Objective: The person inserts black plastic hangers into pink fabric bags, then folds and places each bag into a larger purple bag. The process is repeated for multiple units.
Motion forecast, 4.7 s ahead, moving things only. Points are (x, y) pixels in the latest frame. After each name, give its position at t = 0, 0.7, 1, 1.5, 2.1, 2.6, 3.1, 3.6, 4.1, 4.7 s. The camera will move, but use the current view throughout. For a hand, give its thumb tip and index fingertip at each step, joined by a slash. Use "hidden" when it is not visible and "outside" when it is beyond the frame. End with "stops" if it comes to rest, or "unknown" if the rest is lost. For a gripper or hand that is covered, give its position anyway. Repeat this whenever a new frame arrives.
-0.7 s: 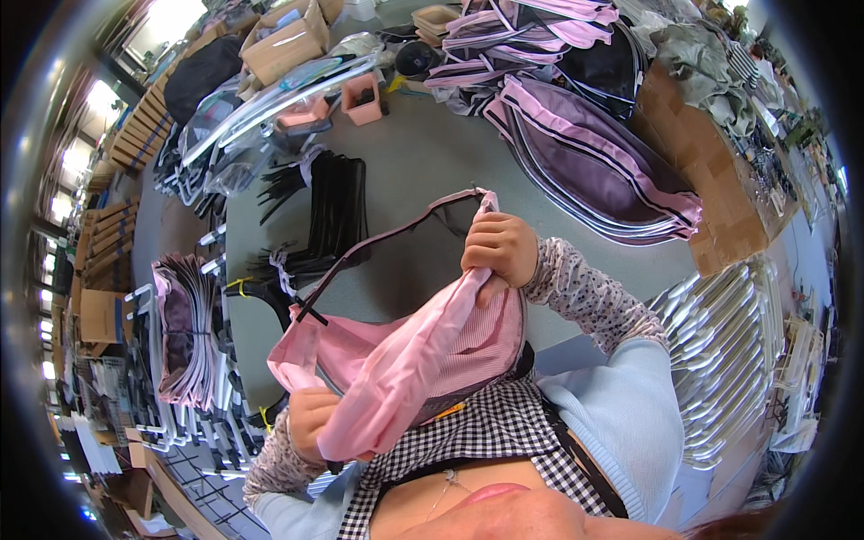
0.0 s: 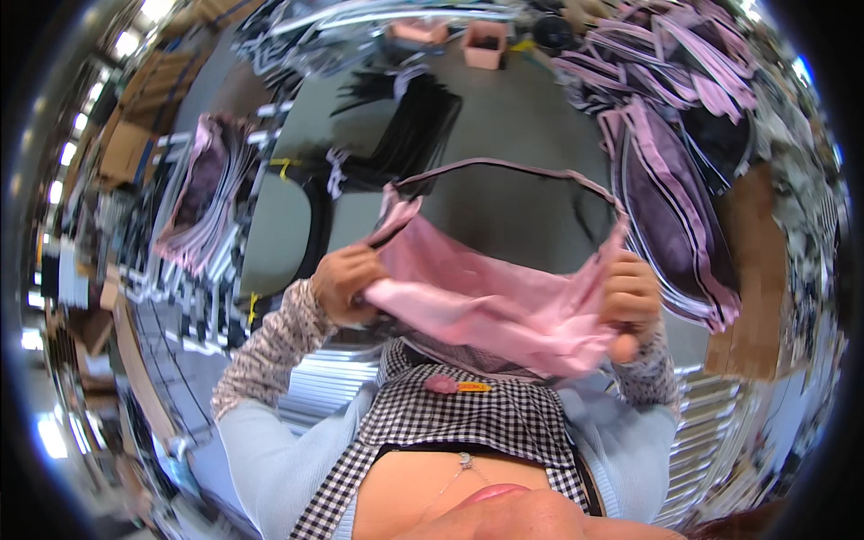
pink fabric bag with black trim: (493, 308) (487, 283) (474, 278) (669, 36) (703, 56) (686, 61) stops
pink fabric bag with black trim: (670, 202) (670, 202) (670, 202) (670, 202) (670, 202) (668, 209) (673, 225) (562, 228) (515, 177) (515, 209)
left hand: (385, 310)/(384, 278) (437, 324)/(461, 288) (426, 302)/(442, 279) (626, 115)/(646, 76) (707, 45)/(712, 17) (648, 176)/(654, 161) (615, 249)/(606, 231) (516, 267)/(508, 244) (408, 208)/(409, 206) (303, 235)/(299, 233)
right hand: (606, 370)/(608, 314) (578, 285)/(576, 280) (555, 289)/(553, 287) (680, 285)/(678, 274) (693, 273)/(695, 267) (671, 231)/(690, 218) (633, 280)/(641, 255) (583, 279)/(598, 265) (671, 237)/(681, 239) (565, 287)/(558, 286)

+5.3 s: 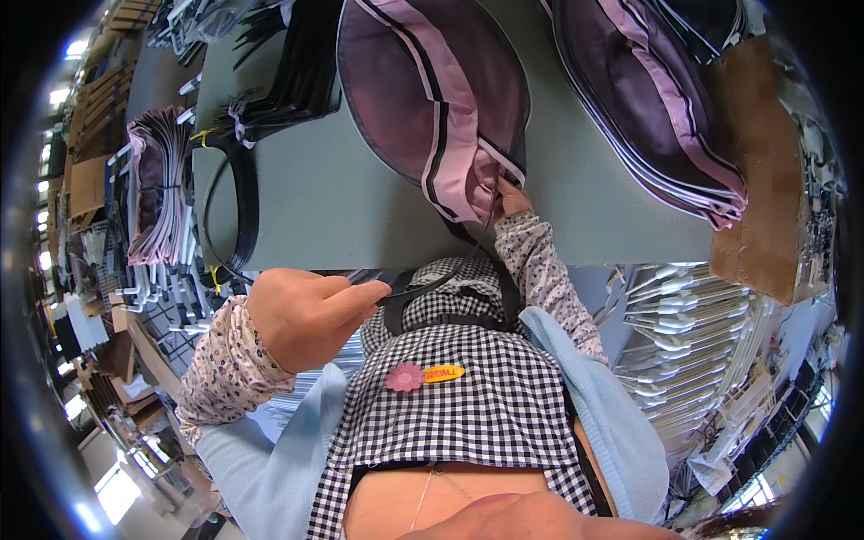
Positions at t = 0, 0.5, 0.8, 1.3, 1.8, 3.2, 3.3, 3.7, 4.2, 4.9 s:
pink fabric bag with black trim: (435, 101) (435, 99) (427, 91) (471, 178) (625, 112) (488, 155) (488, 159) (488, 174) (472, 164) (445, 163)
curved flat black plastic strip: (236, 274) (190, 252) (269, 147) (343, 135) (515, 135) hidden hidden hidden hidden hidden
thin U-shaped black hanger frame: hidden hidden hidden hidden hidden hidden hidden hidden (325, 99) (392, 180)
left hand: (359, 307)/(375, 291) (394, 305)/(412, 287) (412, 208)/(412, 194) (407, 218)/(424, 189) (424, 172)/(431, 155) (483, 236)/(493, 198) (486, 237)/(497, 196) (334, 91)/(319, 76) (314, 87)/(308, 89) (313, 197)/(304, 181)
right hand: (487, 176)/(487, 182) (479, 177)/(479, 172) (427, 213)/(441, 183) (542, 98)/(538, 83) (625, 75)/(612, 59) (611, 137)/(622, 128) (585, 123)/(609, 106) (551, 152)/(563, 124) (586, 143)/(584, 134) (551, 126)/(541, 110)

